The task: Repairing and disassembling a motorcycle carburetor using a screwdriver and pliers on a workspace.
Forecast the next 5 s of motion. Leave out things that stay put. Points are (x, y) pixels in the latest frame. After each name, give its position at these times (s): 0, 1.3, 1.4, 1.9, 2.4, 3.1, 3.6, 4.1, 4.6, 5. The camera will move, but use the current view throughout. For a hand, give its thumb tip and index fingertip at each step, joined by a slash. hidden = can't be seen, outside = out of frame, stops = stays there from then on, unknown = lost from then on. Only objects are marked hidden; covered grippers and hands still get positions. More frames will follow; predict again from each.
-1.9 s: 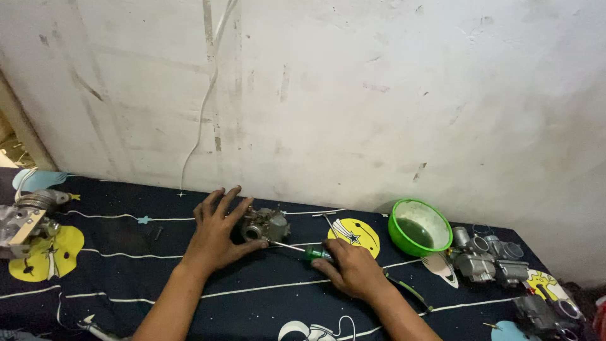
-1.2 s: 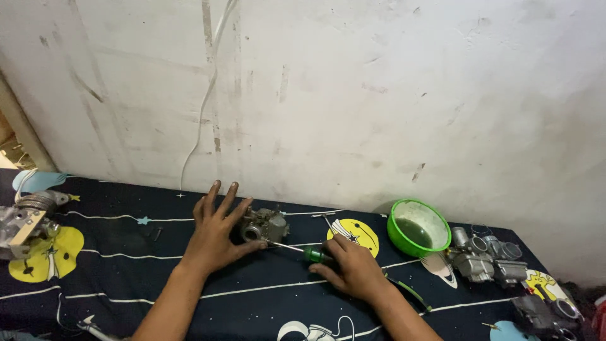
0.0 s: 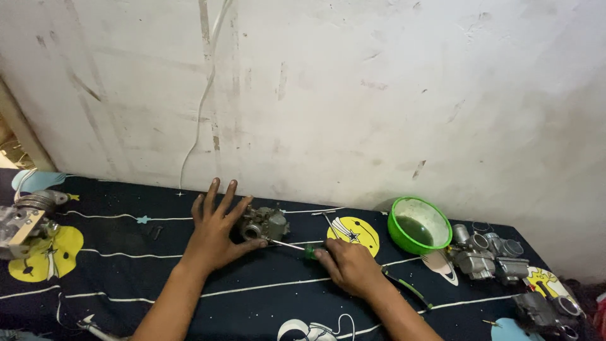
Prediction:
right hand: (316, 254)/(330, 256) (312, 268)/(321, 242) (308, 270)/(321, 237) (312, 265)/(321, 244) (317, 255)/(321, 248) (311, 262)/(319, 239) (311, 266)/(320, 247) (311, 261)/(317, 248) (312, 267)/(319, 246) (312, 259)/(317, 246)

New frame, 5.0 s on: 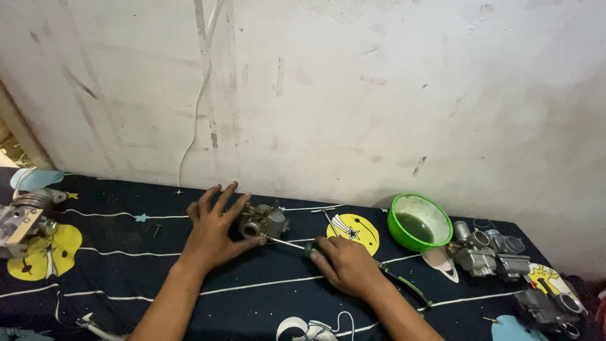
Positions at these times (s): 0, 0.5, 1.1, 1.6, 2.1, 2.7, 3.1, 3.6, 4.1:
green-handled screwdriver: (312, 250) (314, 253) (320, 252) (328, 243) (327, 247) (336, 238) (377, 240) (410, 259) (412, 272)
left hand: (263, 245)/(251, 196) (262, 245)/(252, 196) (263, 248)/(251, 197) (263, 244)/(251, 196) (262, 244)/(252, 195) (260, 243)/(250, 198) (263, 239)/(253, 191) (346, 273)/(343, 240) (373, 294)/(373, 262)
right hand: (312, 257)/(316, 244) (311, 263)/(317, 244) (317, 264)/(327, 252) (325, 248)/(324, 225) (327, 249)/(323, 244) (334, 245)/(330, 230) (374, 244)/(375, 227) (406, 262)/(401, 244) (412, 277)/(419, 267)

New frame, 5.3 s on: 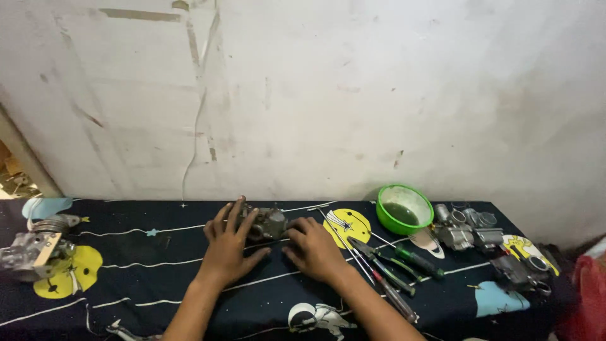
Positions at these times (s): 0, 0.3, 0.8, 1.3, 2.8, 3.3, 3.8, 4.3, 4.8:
left hand: (269, 252)/(258, 212) (264, 251)/(250, 208) (263, 245)/(246, 205) (258, 243)/(246, 206) (261, 245)/(250, 232) (194, 251)/(191, 247) (181, 249)/(181, 242) (181, 249)/(179, 246) (180, 248)/(176, 246)
right hand: (284, 249)/(287, 237) (271, 241)/(274, 233) (275, 240)/(273, 229) (274, 234)/(277, 230) (268, 240)/(265, 231) (195, 239)/(193, 228) (187, 237)/(187, 231) (187, 239)/(188, 235) (185, 242)/(185, 239)

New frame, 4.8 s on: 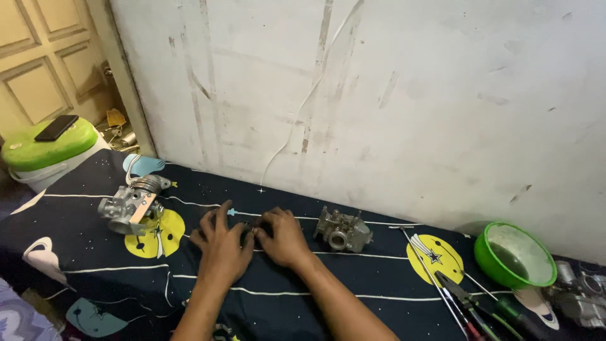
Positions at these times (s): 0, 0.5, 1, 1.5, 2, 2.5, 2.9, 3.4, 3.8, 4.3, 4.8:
green-handled screwdriver: (508, 308) (508, 308) (508, 308) (508, 308) (510, 307) (505, 299) (441, 261) (405, 253) (398, 253) (405, 255) (404, 261)
left hand: (252, 237)/(247, 233) (252, 236)/(248, 233) (275, 234)/(272, 222) (387, 258)/(384, 246) (485, 312)/(480, 297) (484, 308)/(476, 292) (412, 264)/(409, 248) (355, 258)/(348, 216) (341, 255)/(345, 216) (343, 255)/(341, 214) (336, 239)/(332, 211)
right hand: (257, 231)/(257, 227) (256, 230)/(260, 227) (284, 235)/(290, 220) (404, 255)/(410, 242) (513, 317)/(521, 307) (517, 312)/(519, 303) (453, 275)/(453, 262) (416, 262)/(416, 252) (409, 262)/(410, 253) (414, 266)/(416, 254) (416, 272)/(417, 259)

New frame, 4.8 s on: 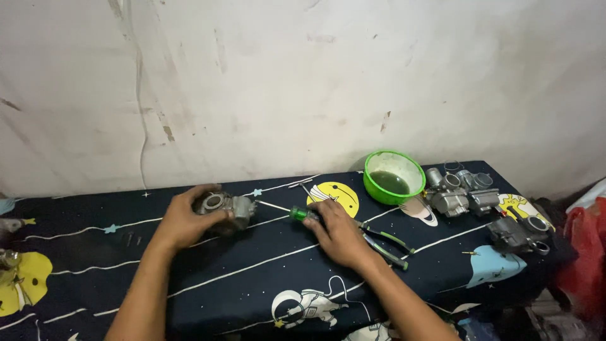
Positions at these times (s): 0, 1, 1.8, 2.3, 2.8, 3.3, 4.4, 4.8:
left hand: (227, 217)/(221, 191) (237, 232)/(218, 190) (234, 230)/(213, 189) (225, 225)/(206, 189) (221, 220)/(209, 195) (225, 210)/(220, 195) (245, 229)/(225, 189) (236, 224)/(208, 188)
right hand: (307, 221)/(308, 209) (306, 222)/(307, 210) (308, 225)/(310, 212) (309, 223)/(310, 211) (308, 227)/(309, 214) (305, 230)/(307, 216) stops

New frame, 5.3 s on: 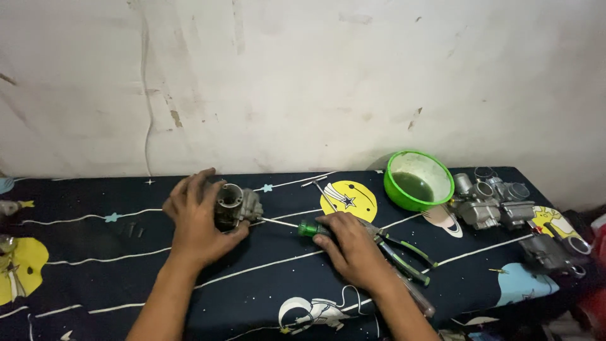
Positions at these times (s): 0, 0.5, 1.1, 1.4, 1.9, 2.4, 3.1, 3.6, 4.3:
green-handled screwdriver: (308, 228) (309, 226) (302, 221) (301, 225) (294, 223) stops
left hand: (246, 227)/(228, 187) (259, 233)/(229, 184) (259, 230)/(230, 184) (261, 225)/(230, 183) (260, 223)/(227, 182) (260, 222)/(224, 178) stops
right hand: (317, 239)/(316, 221) (317, 237)/(317, 221) (312, 230)/(311, 219) (310, 234)/(311, 221) (302, 232)/(303, 221) (303, 231)/(303, 219) (304, 215)/(303, 219) stops

